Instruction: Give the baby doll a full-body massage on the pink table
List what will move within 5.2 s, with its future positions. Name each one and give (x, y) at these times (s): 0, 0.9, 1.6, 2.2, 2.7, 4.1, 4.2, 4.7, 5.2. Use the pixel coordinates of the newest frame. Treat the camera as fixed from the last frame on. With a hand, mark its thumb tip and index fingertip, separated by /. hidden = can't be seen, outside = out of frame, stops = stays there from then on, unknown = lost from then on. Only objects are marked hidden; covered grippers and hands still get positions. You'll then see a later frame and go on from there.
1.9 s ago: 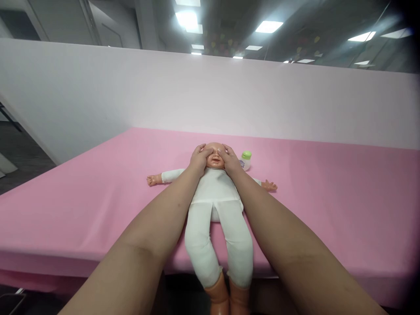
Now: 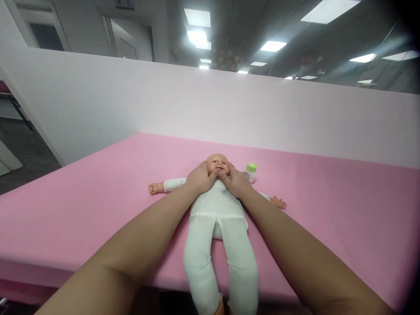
left hand: (220, 169)/(211, 166) (211, 166)/(210, 167) (219, 172)/(208, 169) (216, 169)/(209, 169) (218, 172)/(208, 168) stops
right hand: (220, 171)/(228, 162) (229, 169)/(226, 163) (223, 173)/(226, 170) stops

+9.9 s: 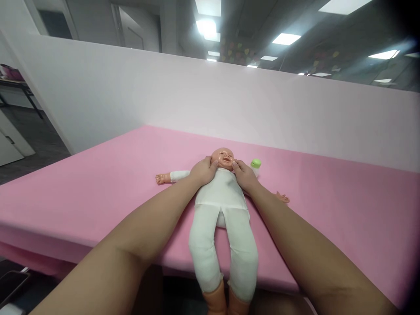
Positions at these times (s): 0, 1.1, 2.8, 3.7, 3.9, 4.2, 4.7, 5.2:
left hand: (217, 160)/(214, 161) (217, 160)/(214, 161) (254, 147)/(252, 155) (202, 152)/(217, 153) (190, 149)/(206, 150) (201, 149)/(221, 153) (192, 151)/(206, 151) (200, 146)/(220, 149)
right hand: (233, 162)/(232, 160) (233, 162)/(232, 160) (247, 166)/(251, 156) (206, 184)/(206, 164) (202, 192)/(197, 174) (199, 197)/(203, 164) (197, 199)/(198, 169) (199, 191)/(209, 160)

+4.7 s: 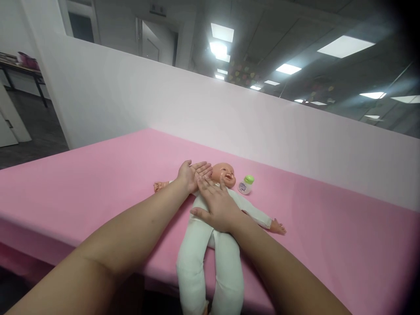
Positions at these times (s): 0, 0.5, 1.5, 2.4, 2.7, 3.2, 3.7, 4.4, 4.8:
left hand: (192, 160)/(205, 162) (201, 157)/(219, 162) (198, 151)/(213, 159) (201, 153)/(214, 159) (201, 155)/(215, 162) (204, 156)/(219, 163) (204, 157)/(220, 164) (213, 178)/(211, 185) (212, 177)/(212, 183)
right hand: (191, 209)/(196, 179) (194, 201)/(208, 171) (196, 202)/(206, 174) (202, 200)/(204, 173) (199, 208)/(198, 177) (201, 205)/(203, 173) (194, 208)/(200, 175) (211, 239)/(196, 234) (212, 215)/(206, 200)

